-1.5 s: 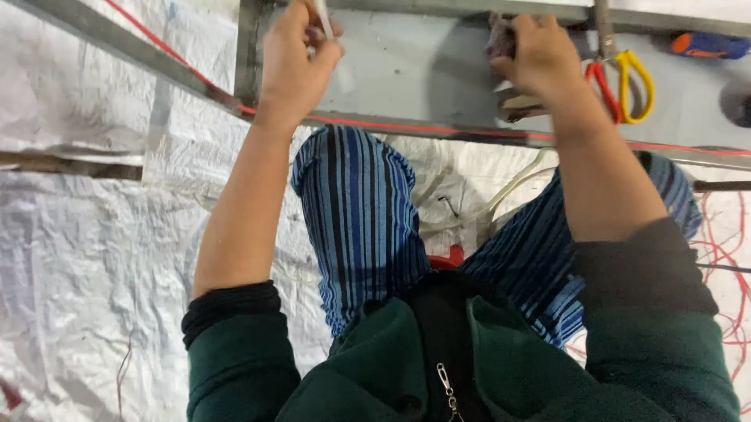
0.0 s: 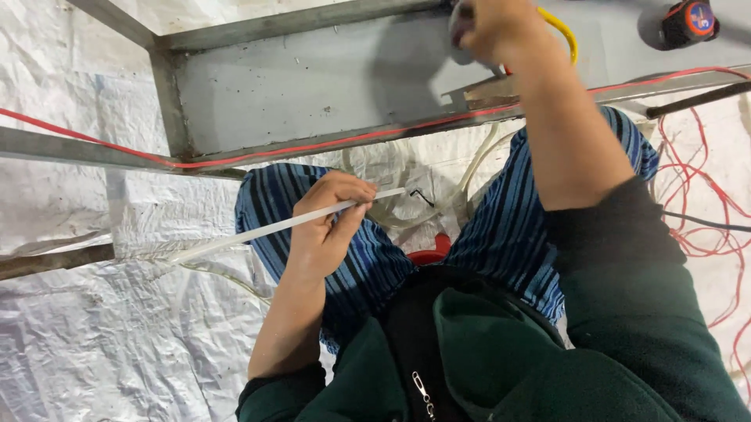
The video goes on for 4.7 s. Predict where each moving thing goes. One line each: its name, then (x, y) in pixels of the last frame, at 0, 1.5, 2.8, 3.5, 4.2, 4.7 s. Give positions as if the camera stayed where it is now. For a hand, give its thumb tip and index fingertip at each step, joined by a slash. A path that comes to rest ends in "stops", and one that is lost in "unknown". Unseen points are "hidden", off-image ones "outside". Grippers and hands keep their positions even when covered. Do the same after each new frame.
long translucent white glue stick: (287, 223) (277, 250) (280, 251) (279, 246) (273, 250) (272, 235)
purple and grey rag: (462, 29) (408, 33) (202, 49) (229, 33) (217, 67) (276, 57)
left hand: (367, 206)/(368, 204) (345, 249)/(340, 248) (333, 258)/(336, 251) (327, 252)/(339, 247) (329, 258)/(333, 254) (332, 242)/(336, 238)
right hand: (471, 41)/(466, 26) (400, 11)/outside (216, 54)/(214, 39) (253, 46)/(238, 26) (255, 56)/(217, 50) (252, 96)/(233, 109)

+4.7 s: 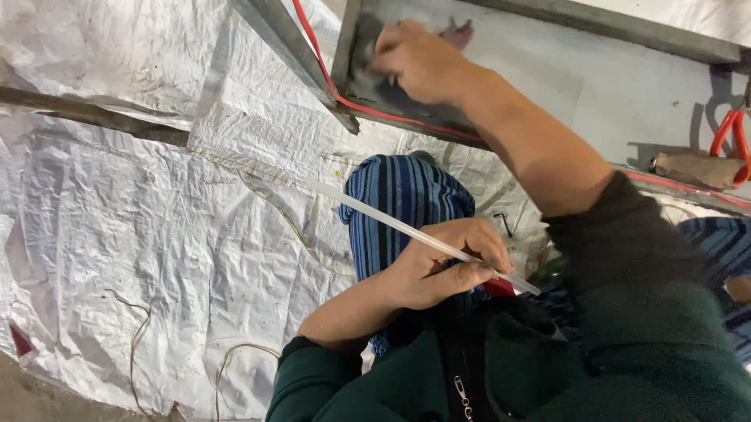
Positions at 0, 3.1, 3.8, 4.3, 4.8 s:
long translucent white glue stick: (422, 237) (418, 217) (408, 216) (412, 221) (416, 214)
purple and grey rag: (446, 42) (606, 82) (475, 90) (502, 70) (531, 48)
left hand: (488, 274)/(497, 273) (491, 243)/(500, 248) (477, 252)/(485, 251) (486, 246)/(497, 249) (486, 250)/(498, 248)
right hand: (401, 68)/(374, 71) (598, 94)/(601, 63) (474, 79)/(450, 81) unknown

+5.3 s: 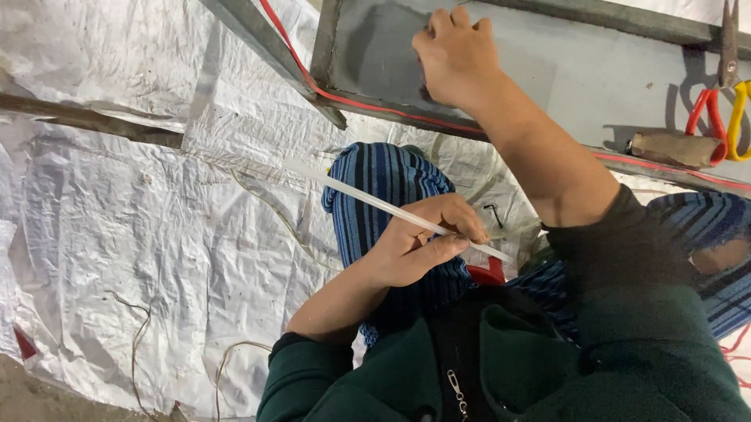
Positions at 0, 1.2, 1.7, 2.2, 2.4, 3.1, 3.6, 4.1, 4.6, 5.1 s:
long translucent white glue stick: (397, 211) (393, 208) (389, 210) (371, 209) (369, 209) (386, 203) (396, 188) (414, 180) (426, 181) (441, 177)
purple and grey rag: (434, 82) (435, 53) (435, 53) (435, 53) (435, 53) (435, 53) (435, 53) (435, 53) (435, 53) (400, 76)
left hand: (465, 244)/(472, 242) (466, 237)/(476, 237) (455, 238)/(459, 235) (447, 243)/(449, 239) (445, 242)/(447, 239) (455, 234)/(463, 231) (458, 218)/(471, 213) (466, 206)/(478, 203) (479, 211)/(492, 216) (484, 229)/(490, 229)

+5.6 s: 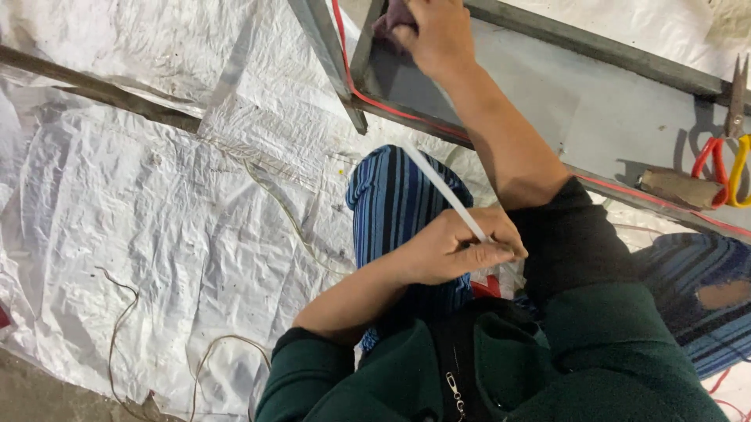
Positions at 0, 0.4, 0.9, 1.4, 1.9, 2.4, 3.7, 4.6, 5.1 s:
long translucent white glue stick: (458, 205) (455, 223) (454, 223) (447, 220) (449, 218) (444, 217) (465, 222) (468, 216) (468, 213)
purple and grey rag: (397, 19) (379, 56) (420, 70) (413, 49) (405, 27) (423, 22) (649, 20) (670, 140) (649, 139)
left hand: (508, 256)/(517, 257) (507, 268)/(517, 269) (508, 272)/(518, 272) (506, 263)/(519, 266) (507, 268)/(514, 270) (503, 264)/(512, 265) (524, 269)/(530, 271) (522, 263)/(528, 264) (517, 260)/(526, 258)
right hand: (401, 36)/(405, 4) (388, 70)/(382, 64) (430, 72)/(430, 81) (480, 22)/(467, 26) (402, 48)/(393, 8) (418, 39)/(418, 35) (604, 26)/(582, 19) (662, 132)/(660, 125) unknown

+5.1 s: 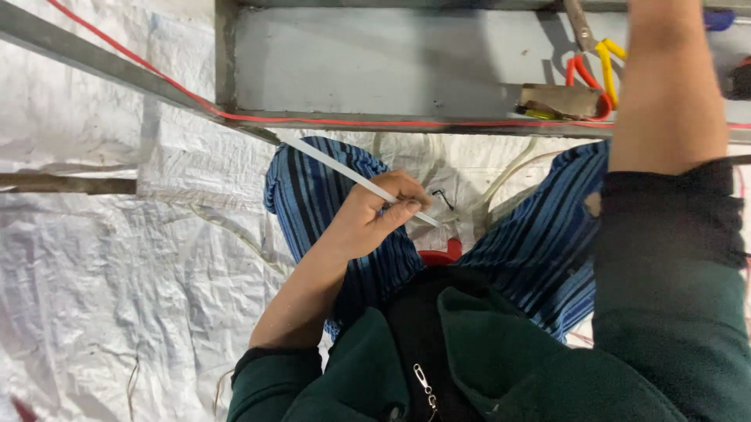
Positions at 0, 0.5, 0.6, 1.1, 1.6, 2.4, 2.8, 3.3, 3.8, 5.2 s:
long translucent white glue stick: (358, 178) (363, 178) (368, 181) (362, 185) (366, 181) (358, 182) (284, 186) (262, 194) (257, 191) (310, 167)
purple and grey rag: (521, 56) (500, 62) (486, 66) (505, 62) (501, 74) (372, 82) (463, 73) (287, 79) (265, 32) hidden
left hand: (416, 204)/(428, 201) (419, 208)/(428, 206) (423, 212)/(430, 208) (424, 211)/(431, 208) (426, 209)/(433, 205) (421, 204)/(426, 204) (318, 190)/(336, 189) (282, 197)/(304, 199) (285, 195)/(304, 197) (345, 175)/(363, 186)

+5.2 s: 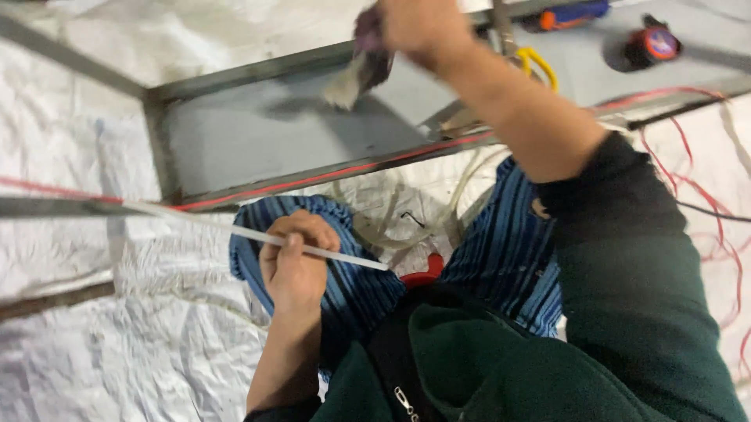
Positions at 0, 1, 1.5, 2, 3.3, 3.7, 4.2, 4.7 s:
long translucent white glue stick: (258, 236) (325, 128) (276, 103) (243, 107) (218, 125) stops
blue and orange screwdriver: (582, 13) (582, 13) (581, 14) hidden (402, 93) (468, 39) (394, 99) (381, 107)
left hand: (294, 232)/(314, 236) (335, 113)/(346, 118) (313, 125)/(329, 131) (283, 110)/(303, 116) (255, 126)/(279, 129) stops

